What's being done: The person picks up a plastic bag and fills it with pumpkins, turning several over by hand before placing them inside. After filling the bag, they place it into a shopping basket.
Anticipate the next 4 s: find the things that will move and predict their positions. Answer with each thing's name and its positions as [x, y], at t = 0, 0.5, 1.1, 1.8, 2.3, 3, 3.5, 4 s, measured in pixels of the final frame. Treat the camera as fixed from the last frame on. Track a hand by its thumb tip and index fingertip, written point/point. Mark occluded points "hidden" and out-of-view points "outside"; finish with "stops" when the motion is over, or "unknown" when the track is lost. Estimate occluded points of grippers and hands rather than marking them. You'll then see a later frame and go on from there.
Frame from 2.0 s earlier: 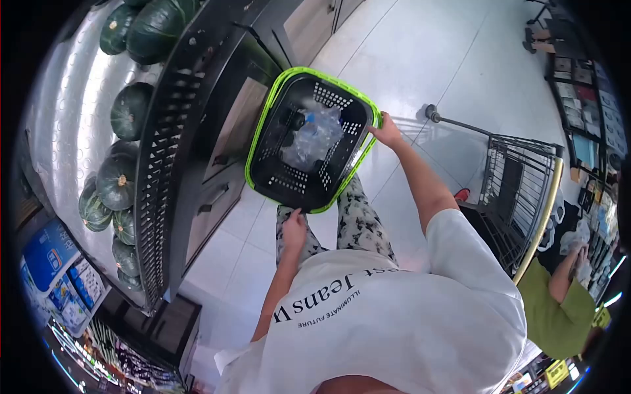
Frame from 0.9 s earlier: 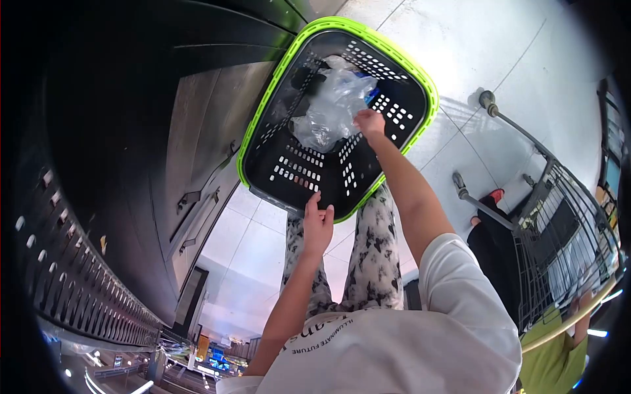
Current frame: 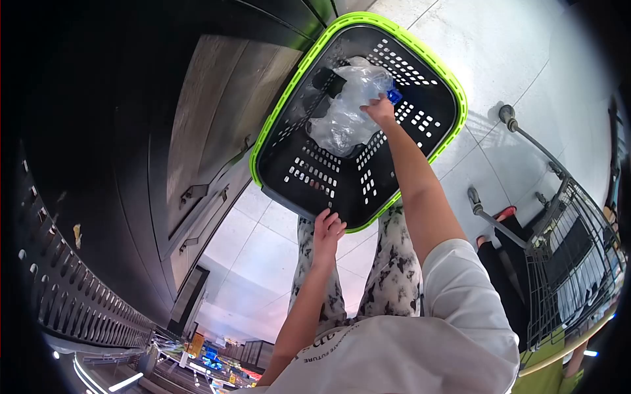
clear plastic bag: [347, 111] [325, 221] [286, 328] hidden hidden hidden hidden hidden
striped green pumpkin: [56, 304] [56, 304] [56, 304] [56, 304] [56, 304] [56, 304] [56, 304] [56, 332]
left hand: [337, 221]/[327, 210] [255, 252]/[313, 232] outside unknown
right hand: [359, 108]/[378, 93] [363, 324]/[371, 315] outside unknown

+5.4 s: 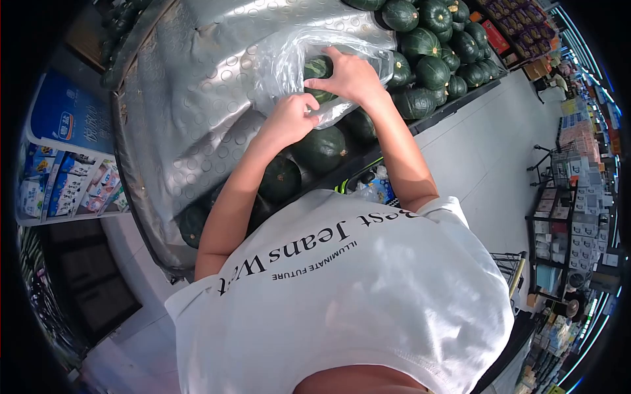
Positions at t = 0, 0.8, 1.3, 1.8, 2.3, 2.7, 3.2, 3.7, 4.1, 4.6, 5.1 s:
clear plastic bag: [311, 74] [319, 66] [319, 66] [319, 66] [319, 66] [320, 76] [292, 84] [326, 87] stops
dark green pumpkin: [361, 125] [369, 114] [375, 105] [360, 89] [323, 60] [283, 68] [320, 82] stops
dark green pumpkin: [319, 149] [319, 149] [319, 149] [319, 149] [319, 149] [319, 149] [319, 149] [319, 149] [321, 147] [356, 125] [346, 116]
left hand: [319, 116]/[314, 109] [374, 138]/[373, 113] [349, 84]/[362, 84] [330, 79]/[352, 86] [299, 60]/[293, 44] [287, 109]/[266, 101] [252, 78]/[249, 73] [311, 125]/[307, 105] [304, 139]/[323, 122] [316, 140]/[329, 128] [312, 85]/[344, 88]
right hand: [311, 86]/[328, 52] [353, 132]/[373, 94] [394, 114]/[392, 75] [373, 99]/[384, 60] [312, 59]/[329, 32] [273, 79]/[281, 44] [302, 50]/[302, 41] [327, 128]/[337, 105] [314, 169]/[326, 116] [388, 117]/[351, 111] [358, 134]/[376, 87]

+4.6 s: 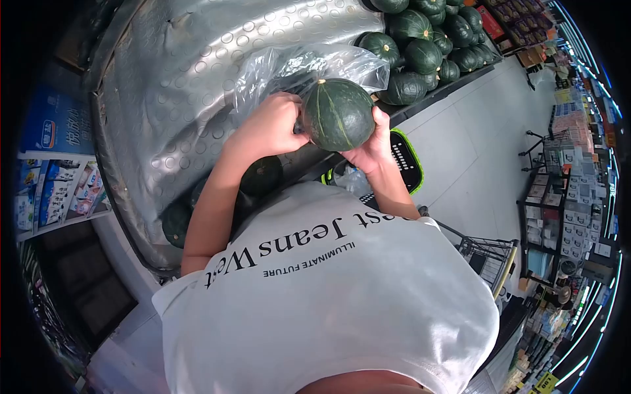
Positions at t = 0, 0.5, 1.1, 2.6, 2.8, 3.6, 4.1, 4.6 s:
clear plastic bag: [301, 74] [301, 74] [283, 93] [291, 86] [276, 87] [205, 112] [177, 137] [181, 144]
dark green pumpkin: [338, 114] [326, 106] [354, 98] [329, 111] [309, 112] [193, 110] [152, 136] hidden
left hand: [296, 131]/[310, 117] [289, 72]/[325, 75] [322, 105]/[336, 106] [288, 87]/[285, 85] [289, 100]/[289, 88] [129, 47]/[132, 42] [127, 67]/[126, 64] [155, 144]/[150, 134]
right hand: [373, 105]/[334, 99] [340, 126]/[359, 73] [377, 124]/[378, 63] [337, 103]/[331, 79] [288, 104]/[297, 69] [254, 113]/[262, 104] [176, 153]/[197, 149] [125, 114]/[126, 110]

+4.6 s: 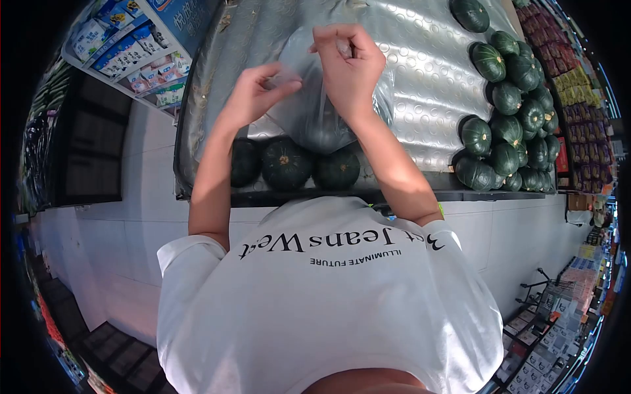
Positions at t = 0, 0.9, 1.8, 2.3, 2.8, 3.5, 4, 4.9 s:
clear plastic bag: [320, 98] [326, 115] [435, 145] [445, 130] [445, 130] [445, 130] [445, 130] [408, 159]
dark green pumpkin: [336, 167] [336, 167] [336, 167] [340, 166] [354, 161] [370, 116] [394, 112] [477, 186]
left hand: [289, 80]/[288, 68] [263, 65]/[266, 61] [443, 80]/[441, 81] [333, 162]/[339, 145] [355, 174]/[347, 142] [340, 85]/[370, 102] [376, 72]/[387, 79] [426, 224]/[431, 221]
right hand: [312, 35]/[316, 34] [370, 134]/[389, 126] [509, 137]/[503, 138] [359, 169]/[356, 152] [358, 151]/[358, 128] [393, 123]/[403, 90] [373, 145]/[414, 81] [494, 218]/[474, 157]

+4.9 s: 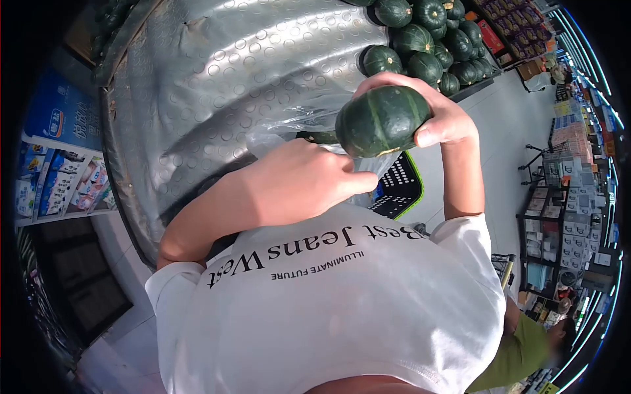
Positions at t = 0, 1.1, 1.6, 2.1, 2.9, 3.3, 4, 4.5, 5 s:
clear plastic bag: [311, 133] [305, 132] [299, 125] [341, 91] [341, 91] [341, 91] [341, 91] [341, 91] [313, 131]
dark green pumpkin: [383, 120] [297, 128] hidden hidden hidden hidden hidden hidden hidden
dark green pumpkin: [222, 202] [222, 202] [222, 202] [214, 203] [203, 118] [257, 86] [317, 59] [323, 81] [320, 116]
left hand: [347, 192]/[351, 187] [318, 103]/[312, 108] [259, 94]/[254, 101] [222, 218]/[194, 196] [227, 170]/[150, 97] [278, 135]/[225, 29] [270, 27]/[317, 44] [289, 62]/[302, 89] [310, 102]/[313, 98]
right hand: [415, 146]/[358, 94] [305, 153]/[281, 114] [302, 91]/[288, 70] [230, 215]/[216, 176] [234, 168]/[248, 63] [281, 125]/[277, 75] [308, 83]/[348, 5] [318, 67]/[333, 36] [319, 145]/[304, 104]

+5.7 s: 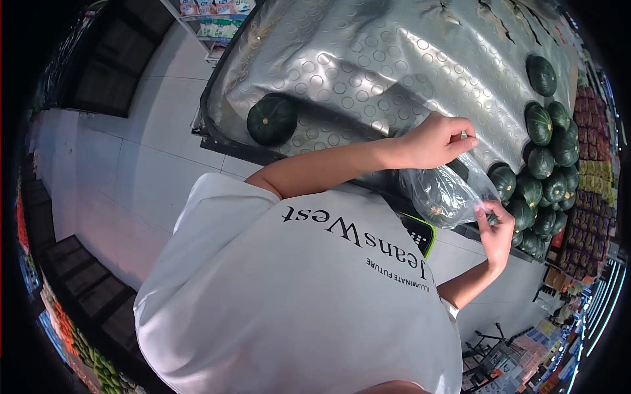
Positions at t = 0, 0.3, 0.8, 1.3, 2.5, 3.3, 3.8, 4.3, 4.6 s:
clear plastic bag: [446, 182] [455, 184] [443, 175] [463, 160] [412, 153] [440, 173] stops
dark green pumpkin: [271, 120] [271, 120] [271, 120] [271, 120] [271, 120] [271, 120] [284, 109] [435, 82] [496, 119]
left hand: [477, 144]/[471, 141] [457, 134]/[454, 127] [324, 86]/[309, 60] [422, 80]/[410, 107] [343, 136]/[353, 134] [291, 95]/[290, 69] [293, 127]/[274, 85] [381, 26]/[432, 57] [484, 53]/[488, 56]
right hand: [476, 209]/[482, 204] [527, 191]/[532, 188] [551, 194]/[542, 184] [610, 192]/[604, 185] [434, 111]/[437, 88] [389, 170]/[381, 143] [346, 148]/[348, 92] [402, 118]/[473, 51] [538, 121]/[532, 95]

